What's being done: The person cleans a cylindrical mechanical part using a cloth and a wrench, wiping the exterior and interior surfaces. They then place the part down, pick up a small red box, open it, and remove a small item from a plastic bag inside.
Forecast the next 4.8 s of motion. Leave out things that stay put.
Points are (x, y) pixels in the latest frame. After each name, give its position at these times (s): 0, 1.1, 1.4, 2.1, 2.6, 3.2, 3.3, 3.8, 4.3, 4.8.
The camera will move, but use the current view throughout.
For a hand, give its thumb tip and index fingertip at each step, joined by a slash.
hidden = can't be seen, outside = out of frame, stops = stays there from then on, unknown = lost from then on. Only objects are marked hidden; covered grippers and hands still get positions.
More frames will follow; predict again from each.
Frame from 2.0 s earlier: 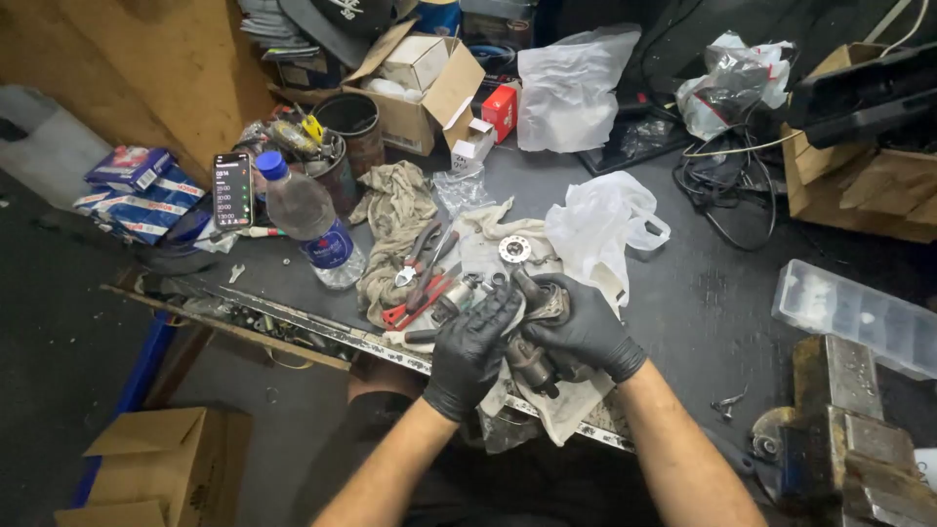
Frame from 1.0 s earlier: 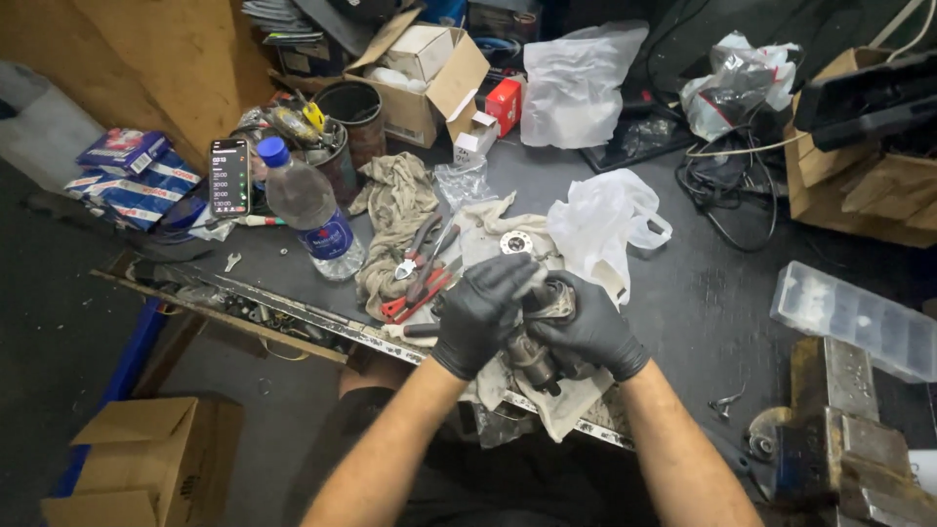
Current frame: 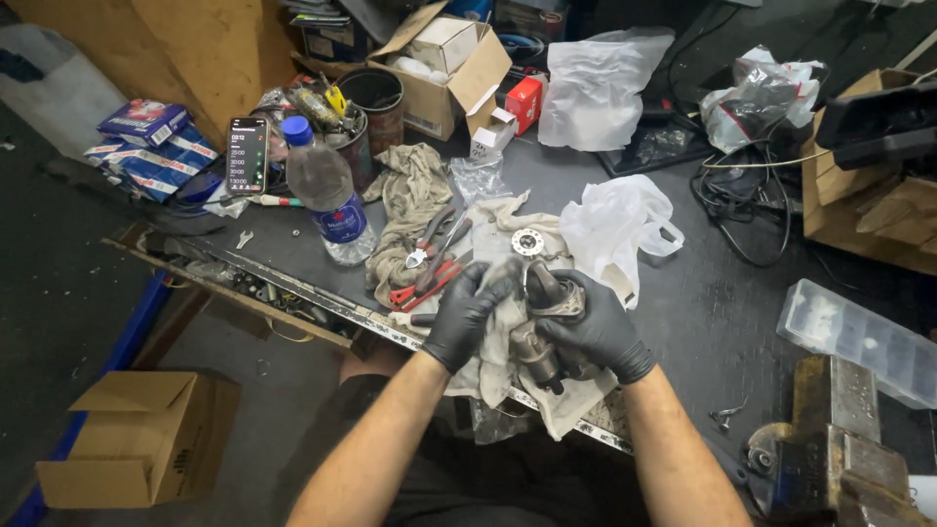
stained off-white cloth: (502, 344) (552, 385) (549, 389) (554, 393) (554, 391) (515, 359) (509, 341) (531, 372) (548, 391) (547, 391)
left hand: (518, 277)/(509, 268) (529, 308)/(543, 287) (535, 337)/(556, 301) (545, 320)/(570, 291) (549, 321)/(562, 306) (502, 320)/(529, 293) (489, 315)/(495, 282) (540, 318)/(539, 306) (542, 305)/(548, 298) (547, 311)/(553, 299)

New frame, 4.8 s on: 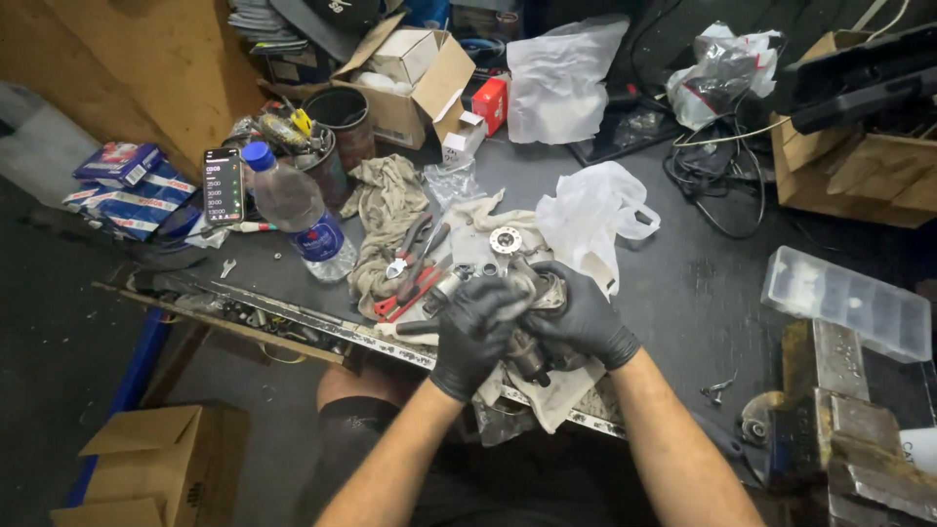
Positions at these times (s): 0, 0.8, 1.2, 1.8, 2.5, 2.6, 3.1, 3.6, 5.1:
stained off-white cloth: (527, 386) (490, 358) (486, 360) (535, 399) (528, 392) (537, 395) (540, 395) (481, 345) (544, 392)
left hand: (519, 308)/(524, 295) (503, 281)/(499, 273) (500, 272)/(500, 264) (520, 325)/(521, 312) (532, 327)/(526, 304) (515, 321)/(515, 305) (527, 319)/(531, 302) (470, 252)/(475, 247) (543, 334)/(553, 291)

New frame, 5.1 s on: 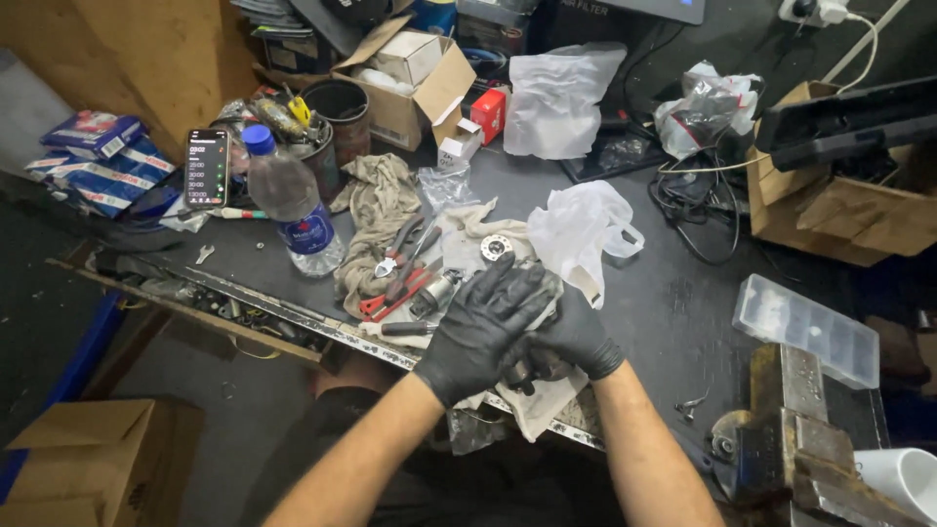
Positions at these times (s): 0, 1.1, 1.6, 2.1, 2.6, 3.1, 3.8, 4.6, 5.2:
metal starter motor: (533, 329) hidden hidden (523, 319) (523, 315) (543, 306) (548, 309) (546, 313) (544, 316)
stained off-white cloth: (534, 395) (533, 390) (532, 392) (484, 352) (491, 367) (492, 367) (524, 368) (504, 358) (514, 380)
left hand: (537, 338)/(548, 297) (560, 331)/(553, 283) (557, 324)/(553, 281) (469, 318)/(482, 300) (489, 345)/(503, 306) (457, 308)/(461, 281) (529, 355)/(529, 318) (498, 320)/(498, 289) (476, 346)/(502, 310)
right hand: (504, 337)/(507, 282) (505, 353)/(504, 305) (509, 340)/(511, 281) (509, 328)/(517, 273) (506, 335)/(515, 277) (499, 326)/(516, 278) (513, 327)/(538, 282) stops

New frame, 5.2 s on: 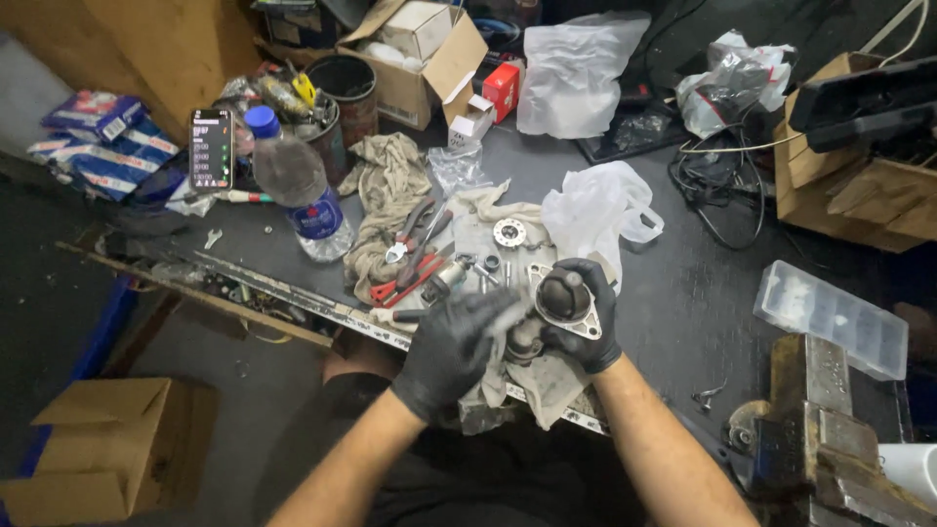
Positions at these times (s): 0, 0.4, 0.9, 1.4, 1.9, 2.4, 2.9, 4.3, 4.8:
metal starter motor: (558, 303) (561, 304) (572, 302) (563, 297) (581, 309) (552, 301) (567, 302) (573, 296) (557, 294)
stained off-white cloth: (527, 369) (532, 376) (543, 377) (546, 382) (553, 381) (501, 333) (553, 373) stops
left hand: (488, 334)/(515, 298) (512, 310)/(549, 277) (539, 309)/(571, 256) (525, 350)/(536, 322) (564, 321)/(589, 274) (480, 296)/(491, 245) (534, 338)/(550, 287) (561, 295)/(573, 255) (540, 311)/(527, 287)
right hand: (534, 324)/(559, 267) (536, 319)/(562, 264) (524, 315)/(555, 265) (525, 305)/(555, 267) (521, 308)/(552, 263) (531, 332)/(556, 273) (521, 315)/(547, 271) (521, 291)/(549, 252) (520, 310)/(547, 262)

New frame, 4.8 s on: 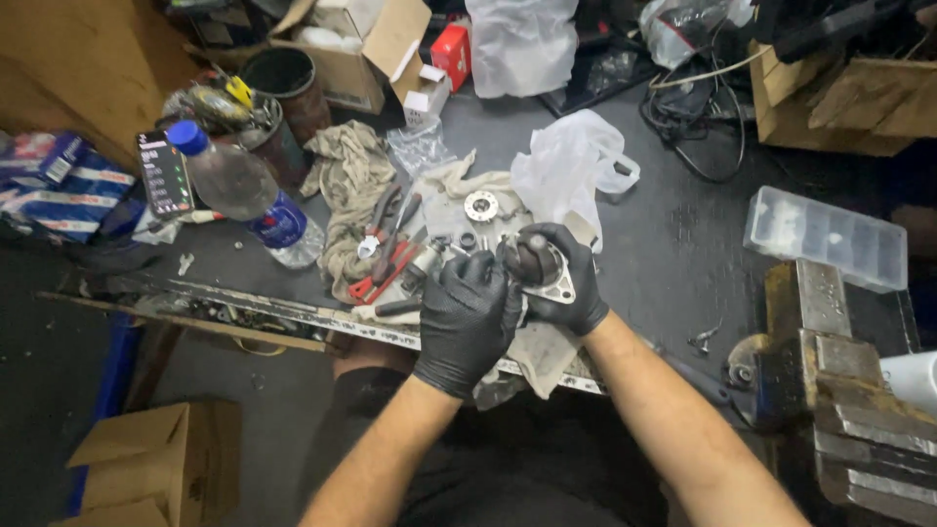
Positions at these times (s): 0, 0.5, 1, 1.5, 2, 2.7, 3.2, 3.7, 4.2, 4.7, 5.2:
metal starter motor: (536, 266) (544, 262) (528, 279) (499, 293) (525, 283) (543, 242) (528, 242) (515, 248) (516, 259) (523, 267) (529, 266)
stained off-white cloth: (536, 347) (538, 350) (550, 358) (534, 369) (541, 366) (521, 331) (519, 329) (508, 344) (508, 344) (508, 344) (504, 337)
left hand: (517, 287)/(502, 265) (548, 265)/(531, 223) (546, 294)/(510, 233) (500, 314)/(471, 267) (523, 299)/(511, 232) (478, 330)/(472, 298) (468, 333)/(466, 298) (518, 270)/(487, 287) (478, 258)/(480, 248) (499, 238)/(500, 236) (488, 223)/(463, 222)
right hand: (501, 288)/(521, 235) (513, 241)/(523, 230) (498, 288)/(509, 248) (494, 344)/(486, 278) (509, 315)/(495, 266) (516, 271)/(535, 226) (508, 272)/(536, 220) (503, 288)/(536, 201) (507, 282)/(530, 233) (488, 306)/(508, 222) (495, 296)/(513, 245)

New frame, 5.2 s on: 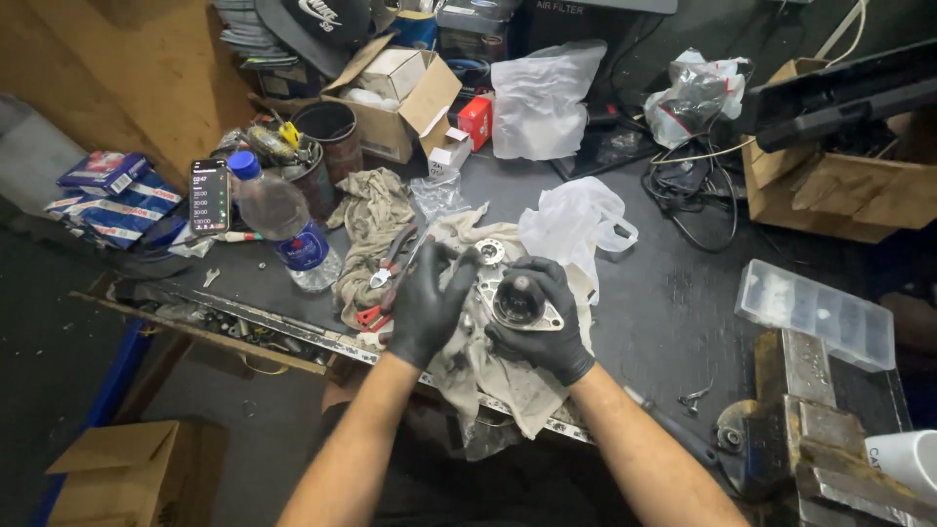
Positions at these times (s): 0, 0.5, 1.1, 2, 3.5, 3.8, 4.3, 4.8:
stained off-white cloth: (490, 366) (510, 373) (522, 383) (509, 381) (456, 347) (468, 340) stops
long screwdriver: (401, 274) (401, 274) (401, 274) (401, 274) (401, 274) (401, 274) (401, 244) (423, 236)
left hand: (485, 260)/(463, 259) (505, 314)/(502, 298) (524, 322)/(523, 312) (509, 318)/(498, 307) (382, 232)/(378, 201) (437, 287)/(451, 257) (405, 279)/(396, 277) (403, 249)/(418, 241)
right hand: (486, 328)/(506, 282) (494, 319)/(518, 275) (501, 315)/(521, 277) (488, 331)/(514, 279) (496, 306)/(519, 273) (498, 306)/(521, 271) (496, 311)/(517, 274) (497, 314)/(519, 271)

